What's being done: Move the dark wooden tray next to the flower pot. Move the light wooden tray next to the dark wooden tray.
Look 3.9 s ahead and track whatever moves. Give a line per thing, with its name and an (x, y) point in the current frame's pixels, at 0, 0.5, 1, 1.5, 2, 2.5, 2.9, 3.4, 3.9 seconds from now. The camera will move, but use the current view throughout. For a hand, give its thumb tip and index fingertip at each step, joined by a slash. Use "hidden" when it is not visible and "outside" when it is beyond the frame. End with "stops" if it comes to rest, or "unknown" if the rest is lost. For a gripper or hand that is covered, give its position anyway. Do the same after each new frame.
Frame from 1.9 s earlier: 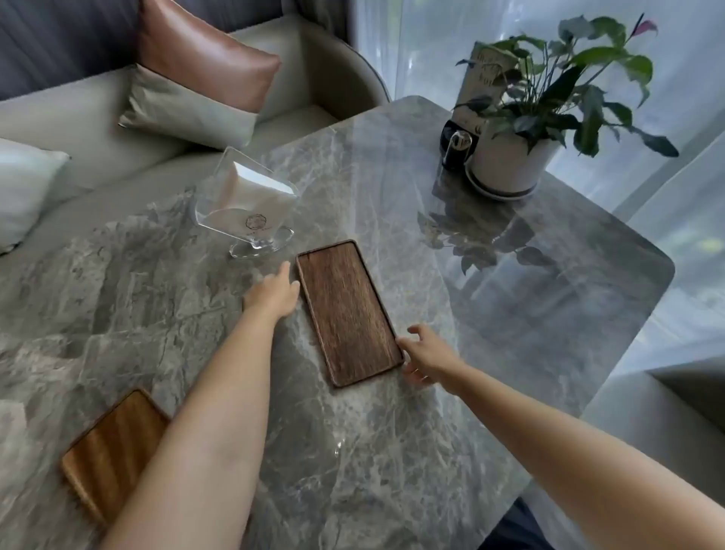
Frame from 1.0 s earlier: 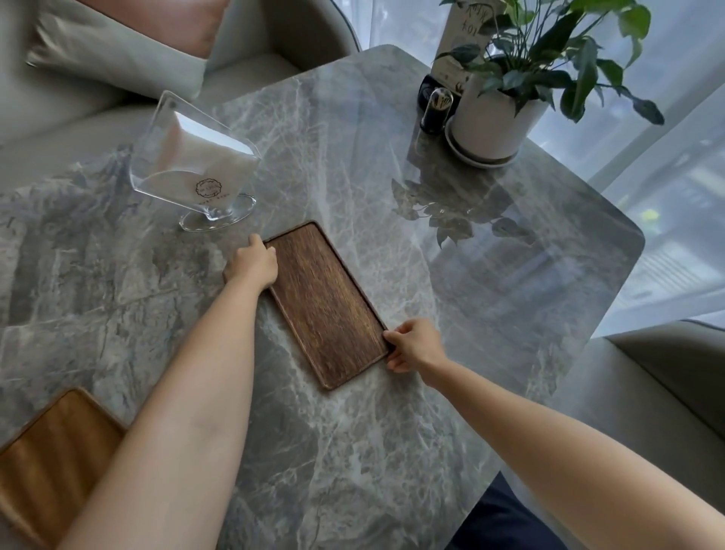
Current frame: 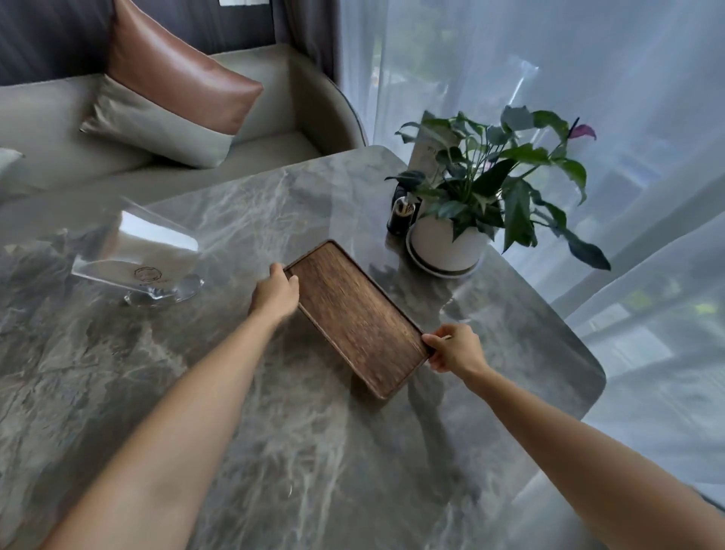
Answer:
dark wooden tray: (357, 318) (394, 295) (401, 288) (394, 284) stops
left hand: (290, 274)/(278, 270) (339, 257)/(327, 257) (350, 255)/(338, 250) (336, 256)/(319, 233) (197, 302)/(170, 261) outside outside outside outside
right hand: (423, 335)/(427, 346) (452, 309)/(455, 317) (454, 306)/(458, 312) (459, 293)/(463, 297) (344, 276)/(366, 230) (47, 402)/(67, 315) outside outside outside

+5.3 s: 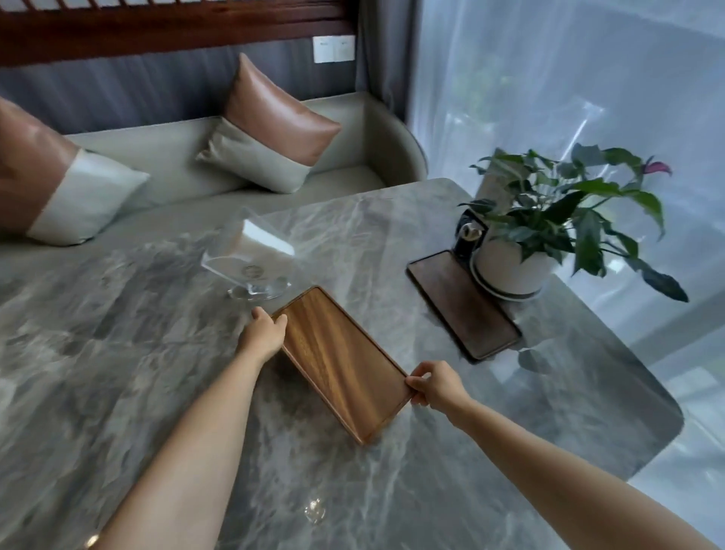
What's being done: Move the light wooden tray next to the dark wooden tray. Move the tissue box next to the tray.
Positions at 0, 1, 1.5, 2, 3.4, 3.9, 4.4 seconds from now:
light wooden tray: (338, 362) (413, 327) stops
clear acrylic tissue holder: (252, 257) (252, 257) (252, 257) (252, 257) (271, 268) (335, 332) (397, 403)
left hand: (280, 316)/(261, 320) (371, 283)/(351, 282) (372, 287)/(355, 277) (284, 272)/(265, 241) (266, 276)/(240, 247) (332, 344)/(303, 308) (396, 423)/(359, 376)
right hand: (409, 379)/(413, 387) (470, 355)/(469, 361) (470, 343)/(474, 350) (351, 263)/(361, 230) (293, 269)/(287, 230) (361, 337)/(358, 290) (430, 409)/(418, 353)

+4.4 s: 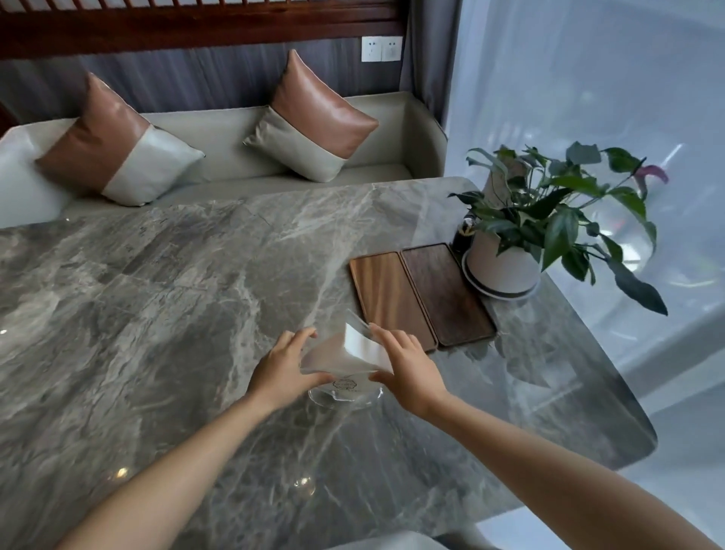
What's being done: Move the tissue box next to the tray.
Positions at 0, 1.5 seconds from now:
clear acrylic tissue holder: (344, 361) (649, 373)
left hand: (337, 376)/(317, 332) (632, 366)/(644, 326)
right hand: (367, 368)/(369, 318) (674, 398)/(717, 372)

